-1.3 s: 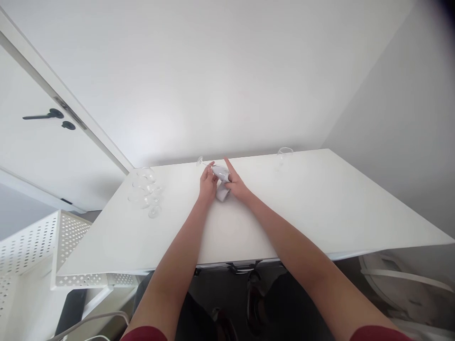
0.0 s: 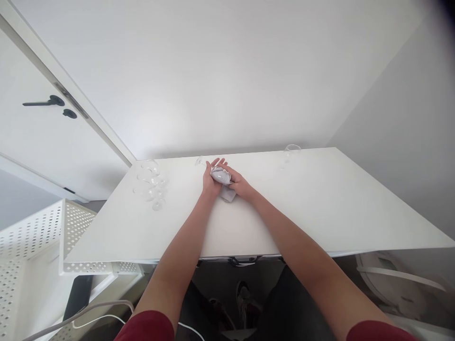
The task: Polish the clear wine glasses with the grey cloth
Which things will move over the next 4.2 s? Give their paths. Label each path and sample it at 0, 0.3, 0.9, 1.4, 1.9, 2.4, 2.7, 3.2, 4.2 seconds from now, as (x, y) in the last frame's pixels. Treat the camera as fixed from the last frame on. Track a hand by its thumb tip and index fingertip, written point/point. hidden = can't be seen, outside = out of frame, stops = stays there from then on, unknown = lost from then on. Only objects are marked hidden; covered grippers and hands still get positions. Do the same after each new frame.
grey cloth: (225, 183) (228, 181) (227, 185) (228, 185) (228, 187) (228, 185) (231, 186) (232, 186) (249, 175)
clear wine glass: (213, 170) (216, 170) (213, 172) (212, 173) (214, 174) (215, 174) (218, 174) (219, 173) (232, 178)
left hand: (209, 160)/(220, 159) (217, 162)/(223, 161) (215, 162)/(219, 168) (214, 162)/(219, 170) (216, 163)/(222, 170) (217, 162)/(223, 170) (220, 161)/(226, 169) (219, 161)/(225, 170) (229, 166)/(239, 171)
right hand: (229, 187)/(219, 164) (229, 183)/(223, 161) (228, 185)/(225, 160) (229, 186)/(222, 163) (230, 187)/(222, 165) (230, 188)/(222, 162) (233, 185)/(227, 160) (235, 183)/(228, 160) (248, 165)/(250, 156)

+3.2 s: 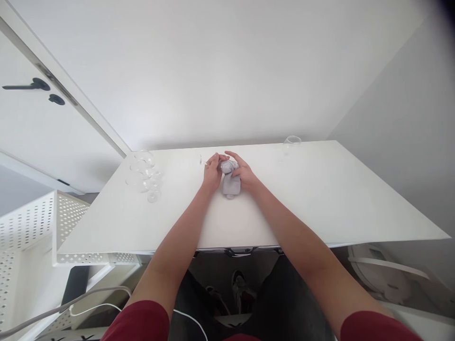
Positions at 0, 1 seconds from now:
grey cloth: (230, 178) (247, 167)
clear wine glass: (217, 165) (230, 170)
left hand: (217, 152)/(223, 161) (228, 157)/(237, 163)
right hand: (233, 175)/(226, 152) (247, 156)/(249, 147)

